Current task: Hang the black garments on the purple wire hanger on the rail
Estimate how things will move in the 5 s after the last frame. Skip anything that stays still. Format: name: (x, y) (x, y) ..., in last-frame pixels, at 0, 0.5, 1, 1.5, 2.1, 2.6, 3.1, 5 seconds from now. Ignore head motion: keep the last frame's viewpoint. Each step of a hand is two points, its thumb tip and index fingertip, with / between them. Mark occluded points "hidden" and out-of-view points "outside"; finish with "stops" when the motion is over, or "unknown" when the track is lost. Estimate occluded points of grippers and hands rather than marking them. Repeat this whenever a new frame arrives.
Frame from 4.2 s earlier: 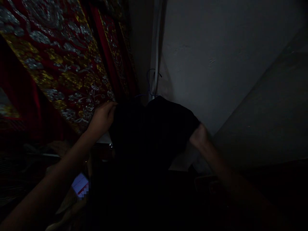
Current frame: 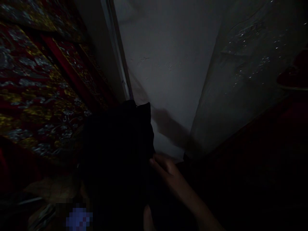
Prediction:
black garment: (120, 168) (127, 164) (133, 162) (134, 158) (141, 160) (141, 159) (126, 168) (139, 181)
left hand: (158, 185)/(161, 178) (124, 180)/(121, 176) (146, 187)/(141, 174) (145, 174)/(145, 173) (152, 175)/(153, 179) (138, 122)/(140, 121) (73, 151)/(85, 153) (116, 174)/(119, 176)
right hand: (149, 158)/(148, 169) (153, 156)/(153, 162) (142, 170)/(150, 183) (147, 170)/(147, 179) (134, 115)/(136, 121) (140, 122)/(143, 127) (137, 168)/(143, 176) (143, 122)/(146, 127)

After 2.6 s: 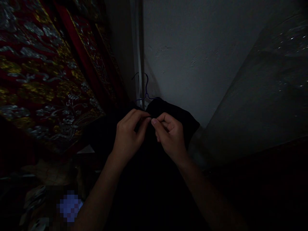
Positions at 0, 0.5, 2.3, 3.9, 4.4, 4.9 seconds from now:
black garment: (147, 164) (127, 168) (138, 183) (153, 167) (149, 166) (130, 205)
left hand: (149, 118)/(151, 118) (73, 139)/(85, 142) (115, 170)/(118, 173) (122, 108)/(121, 106) (116, 110)/(117, 108) (127, 121)/(127, 118)
right hand: (151, 119)/(154, 126) (139, 171)/(144, 180) (151, 120)/(153, 126) unknown

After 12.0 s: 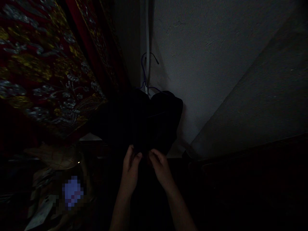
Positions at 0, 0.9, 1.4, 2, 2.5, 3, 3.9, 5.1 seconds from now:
black garment: (142, 154) (148, 157) (141, 156) (149, 154) (154, 184) (155, 174) (139, 165) (150, 151)
left hand: (139, 154)/(137, 146) (141, 124)/(140, 113) (101, 100)/(105, 98) (121, 139)/(121, 141) (156, 142)/(162, 136) (136, 162)/(134, 154) (118, 111)/(123, 103) (109, 104)/(111, 102)
right hand: (148, 152)/(148, 160) (150, 109)/(149, 117) (147, 131)/(149, 137) (154, 148)/(153, 154) (156, 146)/(155, 141) (190, 120)/(189, 118) (169, 126)/(165, 126) (212, 97)/(194, 103)

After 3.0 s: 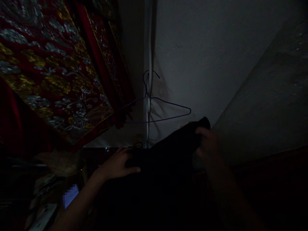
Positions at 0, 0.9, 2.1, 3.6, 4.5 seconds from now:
black garment: (156, 183) (141, 173) (151, 160) (158, 155) (138, 160)
left hand: (138, 170)/(136, 162) (123, 119)/(128, 112) (115, 113)/(117, 111) (108, 140)/(115, 136) (121, 168)/(119, 164)
right hand: (190, 130)/(189, 128) (170, 135)/(166, 135) (210, 109)/(193, 113) (215, 105)/(209, 110) (145, 160)/(149, 147)

